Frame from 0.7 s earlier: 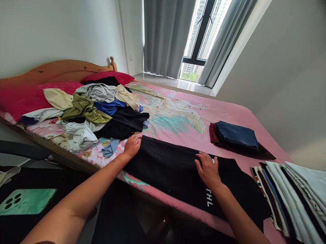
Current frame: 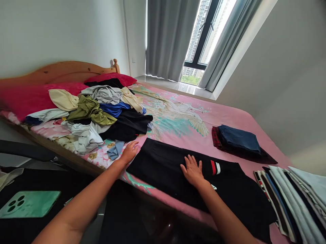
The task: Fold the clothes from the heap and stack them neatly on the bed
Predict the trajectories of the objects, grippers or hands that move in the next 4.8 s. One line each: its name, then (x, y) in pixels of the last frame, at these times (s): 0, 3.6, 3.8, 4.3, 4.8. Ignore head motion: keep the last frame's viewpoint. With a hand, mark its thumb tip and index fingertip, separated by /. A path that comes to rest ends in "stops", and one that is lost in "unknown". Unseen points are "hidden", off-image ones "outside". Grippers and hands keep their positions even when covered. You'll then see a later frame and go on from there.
black zip-collar shirt: (196, 178) (210, 170) (243, 176) (234, 181) (231, 182)
right hand: (181, 164)/(183, 156) (189, 151)/(188, 141) (242, 171)/(228, 154) unknown

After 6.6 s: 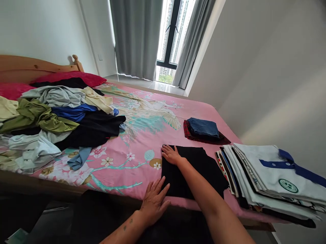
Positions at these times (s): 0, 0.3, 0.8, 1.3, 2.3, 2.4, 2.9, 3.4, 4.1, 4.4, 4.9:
black zip-collar shirt: (191, 173) (187, 173) (185, 173) (179, 111) (162, 172) stops
left hand: (167, 200)/(170, 184) (166, 186)/(164, 176) (166, 183)/(169, 174) (154, 111)/(161, 108) (135, 201)/(147, 196) (147, 189)/(155, 183) (159, 168)/(160, 159) (162, 157)/(162, 148) (160, 156)/(162, 147) (160, 157)/(164, 148) (161, 157)/(164, 149)
right hand: (163, 153)/(161, 148) (170, 149)/(166, 144) (173, 145)/(170, 142) (197, 110)/(198, 108) (191, 206)/(185, 199) (184, 193)/(181, 184) (173, 169)/(170, 163) (165, 150)/(163, 144) (164, 156)/(162, 150) (167, 155)/(164, 148) (165, 146)/(162, 145)

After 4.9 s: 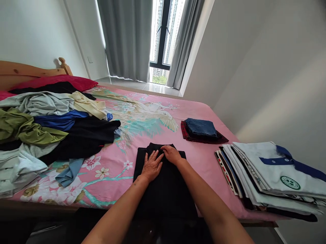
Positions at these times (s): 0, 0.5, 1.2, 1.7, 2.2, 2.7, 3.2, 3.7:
black zip-collar shirt: (163, 180) (163, 180) (163, 180) (163, 180) (163, 180) (164, 180) (164, 183) (152, 191)
left hand: (161, 163)/(164, 154) (161, 162)/(163, 155) (159, 159)/(158, 151) (159, 158)/(157, 150) (160, 156)/(158, 149) (144, 182)/(137, 167) (147, 187)/(148, 184) (117, 171)/(122, 175)
right hand: (164, 151)/(161, 149) (162, 149)/(162, 153) (169, 149)/(167, 147) (169, 160)/(173, 151) (174, 179)/(177, 168) (187, 183)/(192, 174) (184, 177)/(182, 178) (173, 208)/(170, 197)

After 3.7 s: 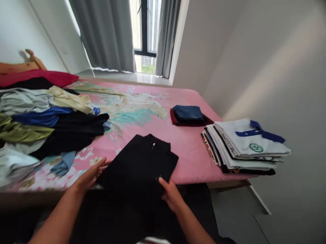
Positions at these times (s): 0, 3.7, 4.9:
black zip-collar shirt: (142, 171) (255, 139) (255, 139)
left hand: (108, 159)/(114, 162) (237, 128)/(229, 130) (143, 153)/(138, 146)
right hand: (160, 180)/(159, 174) outside/(314, 136) (237, 124)/(244, 122)

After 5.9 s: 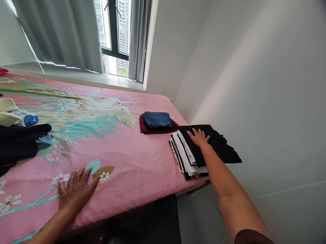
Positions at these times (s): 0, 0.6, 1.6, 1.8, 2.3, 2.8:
olive green garment: hidden outside outside outside (24, 218) outside
left hand: (96, 177)/(90, 169) (94, 183)/(90, 175) outside outside (109, 193)/(115, 192) outside
right hand: (189, 131)/(193, 129) (164, 153)/(167, 144) (83, 189)/(88, 180) (84, 188)/(87, 180) unknown

